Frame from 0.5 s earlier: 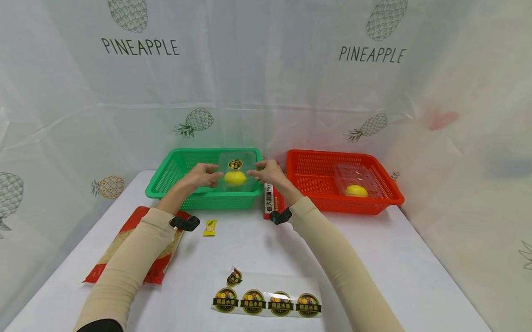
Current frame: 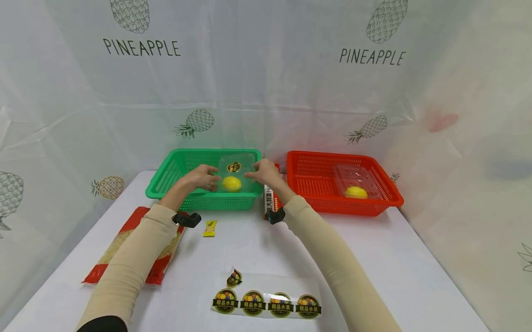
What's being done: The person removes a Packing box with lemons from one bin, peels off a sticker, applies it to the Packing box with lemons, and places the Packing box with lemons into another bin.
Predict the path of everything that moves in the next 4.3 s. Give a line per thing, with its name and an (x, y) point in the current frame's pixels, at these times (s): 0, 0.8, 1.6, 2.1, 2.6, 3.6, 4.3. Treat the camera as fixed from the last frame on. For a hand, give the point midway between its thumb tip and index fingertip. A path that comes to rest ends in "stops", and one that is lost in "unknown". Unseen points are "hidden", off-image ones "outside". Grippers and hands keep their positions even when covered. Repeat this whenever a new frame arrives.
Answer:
clear plastic box with lemon: (357, 184) (357, 184) (357, 184) (357, 184) (357, 184) (355, 182) (344, 184)
left hand: (218, 174) (218, 180) (236, 171) (274, 171) (313, 176) (336, 187) (337, 186)
right hand: (248, 173) (248, 172) (266, 171) (303, 177) (347, 176) (367, 183) (358, 183)

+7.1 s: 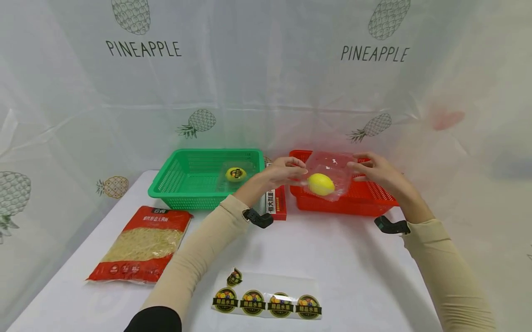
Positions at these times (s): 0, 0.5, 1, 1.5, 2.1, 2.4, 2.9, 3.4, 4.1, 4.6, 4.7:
clear plastic box with lemon: (327, 176) (313, 184) (301, 191) (293, 202) (285, 214) (281, 219) (280, 226) (279, 227) stops
left hand: (309, 170) (290, 175) (275, 178) (269, 186) (262, 192) (260, 196) (257, 200) (255, 208) (255, 219) stops
right hand: (355, 161) (342, 166) (329, 176) (321, 186) (313, 204) (310, 209) (309, 214) (306, 217) stops

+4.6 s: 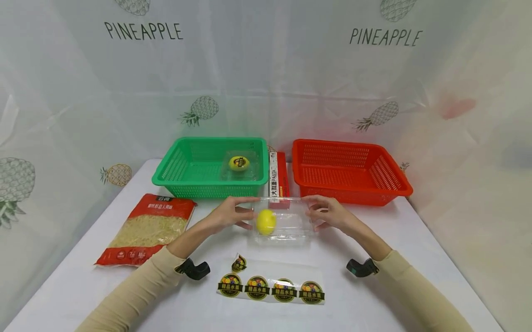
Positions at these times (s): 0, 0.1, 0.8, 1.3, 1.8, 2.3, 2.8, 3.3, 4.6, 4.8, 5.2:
round black and gold sticker: (239, 264) (239, 264) (239, 264) (239, 264) (239, 265) (233, 260) (248, 242) (267, 224) (284, 203) stops
left hand: (258, 209) (258, 209) (248, 231) (243, 250) (240, 257) (236, 256) (253, 237) (263, 222) (279, 204) stops
right hand: (307, 210) (307, 209) (304, 209) (273, 252) (262, 271) (258, 273) (259, 252) (276, 231) (292, 204) stops

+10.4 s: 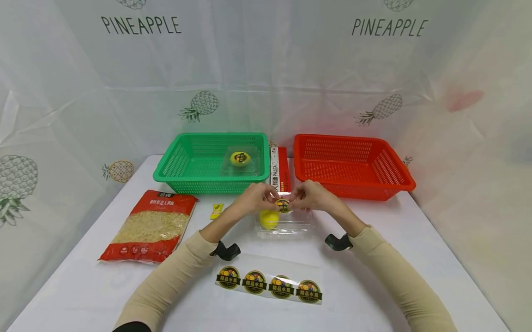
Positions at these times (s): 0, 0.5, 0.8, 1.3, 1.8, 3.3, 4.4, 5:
left hand: (280, 207) (280, 206) (279, 203) (278, 205) (277, 206) (269, 198) (257, 196) (255, 194)
right hand: (292, 208) (292, 208) (292, 205) (293, 206) (294, 208) (303, 203) (313, 216) (316, 205)

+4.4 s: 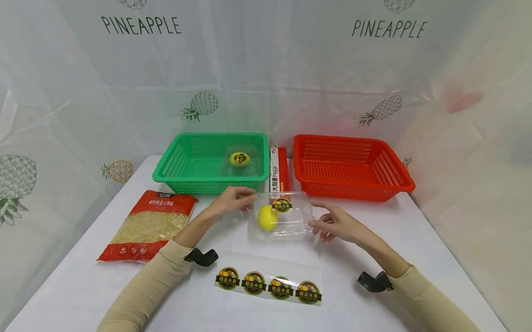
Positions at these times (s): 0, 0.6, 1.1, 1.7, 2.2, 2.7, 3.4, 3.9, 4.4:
clear plastic box with lemon: (281, 215) (281, 209) (267, 203) (232, 176) (213, 161) (203, 161) (198, 145) (200, 156) (200, 161)
round black and gold sticker: (282, 205) (280, 199) (265, 192) (230, 165) (209, 148) (200, 148) (197, 133) (197, 145) (198, 152)
left hand: (256, 197) (254, 194) (243, 190) (203, 168) (185, 154) (177, 154) (174, 140) (178, 152) (177, 160)
right hand: (313, 217) (316, 206) (302, 188) (267, 158) (232, 167) (218, 165) (214, 150) (214, 160) (213, 165)

